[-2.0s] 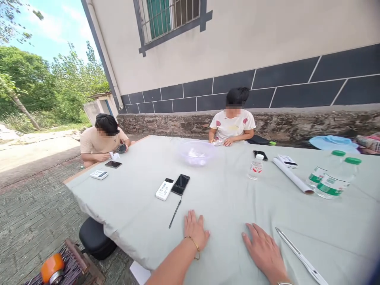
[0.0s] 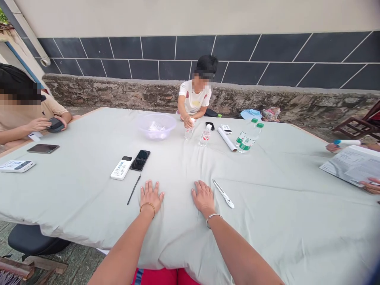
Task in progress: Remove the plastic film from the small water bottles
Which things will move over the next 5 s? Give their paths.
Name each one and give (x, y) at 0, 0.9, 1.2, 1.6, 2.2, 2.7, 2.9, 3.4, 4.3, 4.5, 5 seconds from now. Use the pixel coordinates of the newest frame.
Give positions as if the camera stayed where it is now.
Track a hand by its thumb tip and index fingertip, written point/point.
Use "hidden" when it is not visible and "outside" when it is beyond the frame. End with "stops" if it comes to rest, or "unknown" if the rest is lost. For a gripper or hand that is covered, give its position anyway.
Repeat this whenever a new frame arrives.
small water bottle with red label: (189, 129) (189, 129) (190, 129) (190, 132) (189, 193) (183, 192) (183, 194) (186, 194) (183, 194) stops
white utility knife: (224, 194) (224, 194) (224, 194) (224, 194) (224, 194) (224, 194) (224, 194) (217, 188) (217, 189) (217, 189) (218, 192)
clear plastic film: (189, 129) (189, 129) (190, 129) (190, 132) (189, 195) (183, 193) (183, 197) (187, 198) (185, 199) (185, 198) (187, 197)
right hand: (194, 189)/(195, 183) (188, 155)/(191, 152) (186, 137)/(195, 136) (187, 140)/(193, 138) (184, 205)/(188, 194) (183, 203)/(183, 205) (192, 200)/(187, 200) (218, 195)/(217, 194) (220, 194)/(218, 193) (216, 194)/(216, 189) (196, 185)/(196, 190)

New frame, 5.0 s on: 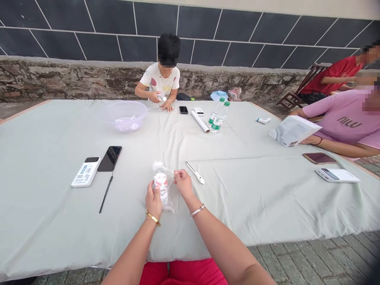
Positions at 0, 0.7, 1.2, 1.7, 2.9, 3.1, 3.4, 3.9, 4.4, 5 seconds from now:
small water bottle with red label: (160, 185) (159, 182) (162, 182) (160, 181) (155, 179) (142, 183) (138, 180) (127, 189) (137, 183) (163, 183)
clear plastic film: (164, 186) (165, 185) (167, 189) (167, 187) (164, 202) (157, 198) (156, 197) (159, 194) (165, 192) (169, 190)
left hand: (156, 185)/(154, 181) (156, 185)/(151, 182) (157, 183)/(153, 181) (156, 184)/(156, 185) (162, 187)/(156, 173) (144, 183)/(139, 172) (144, 184)/(134, 172) (127, 181)/(130, 181) (143, 179)/(137, 177) (155, 196)/(149, 182)
right hand: (175, 171)/(175, 176) (167, 183)/(171, 190) (178, 188)/(182, 192) (160, 188)/(163, 173) (166, 196)/(168, 180) (167, 196)/(168, 180) (168, 195)/(170, 180) (176, 192)/(174, 179) (189, 174)/(185, 171) (158, 190)/(161, 181)

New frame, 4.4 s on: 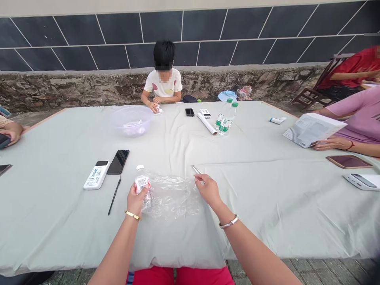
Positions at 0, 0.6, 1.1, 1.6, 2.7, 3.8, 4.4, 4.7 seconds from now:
small water bottle with red label: (142, 187) (168, 188) (180, 179) (189, 167) (186, 163) (186, 162) (189, 129) (189, 126)
clear plastic film: (170, 197) (174, 195) (174, 195) (157, 197) (156, 197) (157, 194) (163, 196) (163, 196)
left hand: (148, 183)/(143, 181) (160, 201)/(154, 186) (141, 192)/(138, 184) (133, 208)/(133, 213) (151, 183)/(149, 181) (156, 186)/(153, 184) (163, 187)/(163, 192) (163, 188)/(163, 193)
right hand: (195, 178)/(191, 176) (163, 194)/(166, 185) (174, 186)/(178, 175) (181, 173)/(188, 163) (161, 214)/(163, 213) (182, 172)/(187, 164) (183, 136)/(190, 135) (187, 135)/(191, 131)

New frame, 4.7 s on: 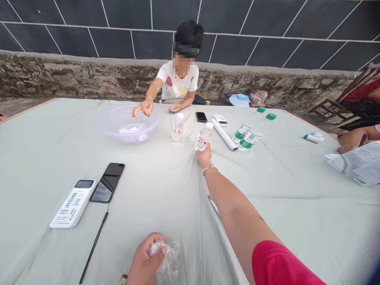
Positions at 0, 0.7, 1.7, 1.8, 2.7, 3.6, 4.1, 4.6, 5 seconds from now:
white utility knife: (213, 205) (213, 205) hidden hidden (222, 216) (201, 241) (225, 210) (234, 223) (234, 223)
clear plastic film: (166, 258) (136, 155) hidden hidden hidden hidden hidden hidden hidden
left hand: (167, 243)/(165, 244) (136, 154)/(131, 151) (180, 225)/(184, 230) (181, 225)/(185, 229) (163, 226)/(172, 222) (177, 231)/(173, 227) (170, 236)/(172, 231) (171, 240)/(176, 230) (175, 229)/(169, 241)
right hand: (199, 149)/(204, 143) (186, 179)/(186, 168) (174, 137)/(185, 132) (173, 134)/(183, 131) (204, 226)/(202, 226) (210, 243)/(203, 238) (228, 216)/(223, 204) (179, 248)/(175, 232) (175, 255)/(177, 241)

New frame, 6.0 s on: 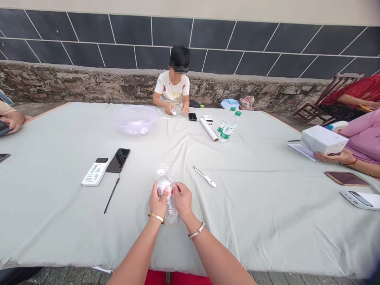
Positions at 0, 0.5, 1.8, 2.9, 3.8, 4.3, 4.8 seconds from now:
small water bottle with red label: (167, 196) (166, 196) (166, 194) (166, 194) (154, 192) (145, 195) (138, 195)
clear plastic film: (168, 198) (169, 197) (169, 200) (168, 201) (159, 202) (161, 202) (164, 200)
left hand: (165, 188)/(156, 182) (162, 186)/(161, 179) (169, 189)/(161, 179) (169, 190)/(161, 178) (153, 188)/(150, 181) (145, 187)/(140, 181) (135, 188)/(137, 185)
right hand: (174, 184)/(172, 186) (179, 184)/(177, 187) (180, 205)/(177, 205) (177, 213)/(178, 217) (178, 199)/(174, 188) (174, 205)/(179, 190) (180, 203)/(185, 190)

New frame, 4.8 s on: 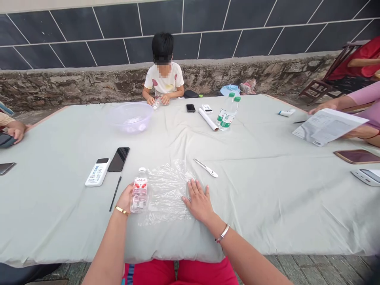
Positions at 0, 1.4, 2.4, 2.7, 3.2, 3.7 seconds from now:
small water bottle with red label: (140, 191) (178, 174) (187, 157) (190, 149) stops
clear plastic film: (166, 194) (164, 193) (159, 188) (167, 184) (165, 188) (158, 195)
left hand: (136, 184)/(139, 181) (145, 186)/(141, 179) (133, 197)/(137, 196) (145, 197)/(146, 199) (156, 200)/(155, 203) (143, 179)/(139, 180)
right hand: (182, 196)/(187, 182) (173, 185)/(177, 174) (181, 162)/(189, 156) (184, 156)/(193, 148) (175, 172)/(176, 161) (170, 207)/(166, 206)

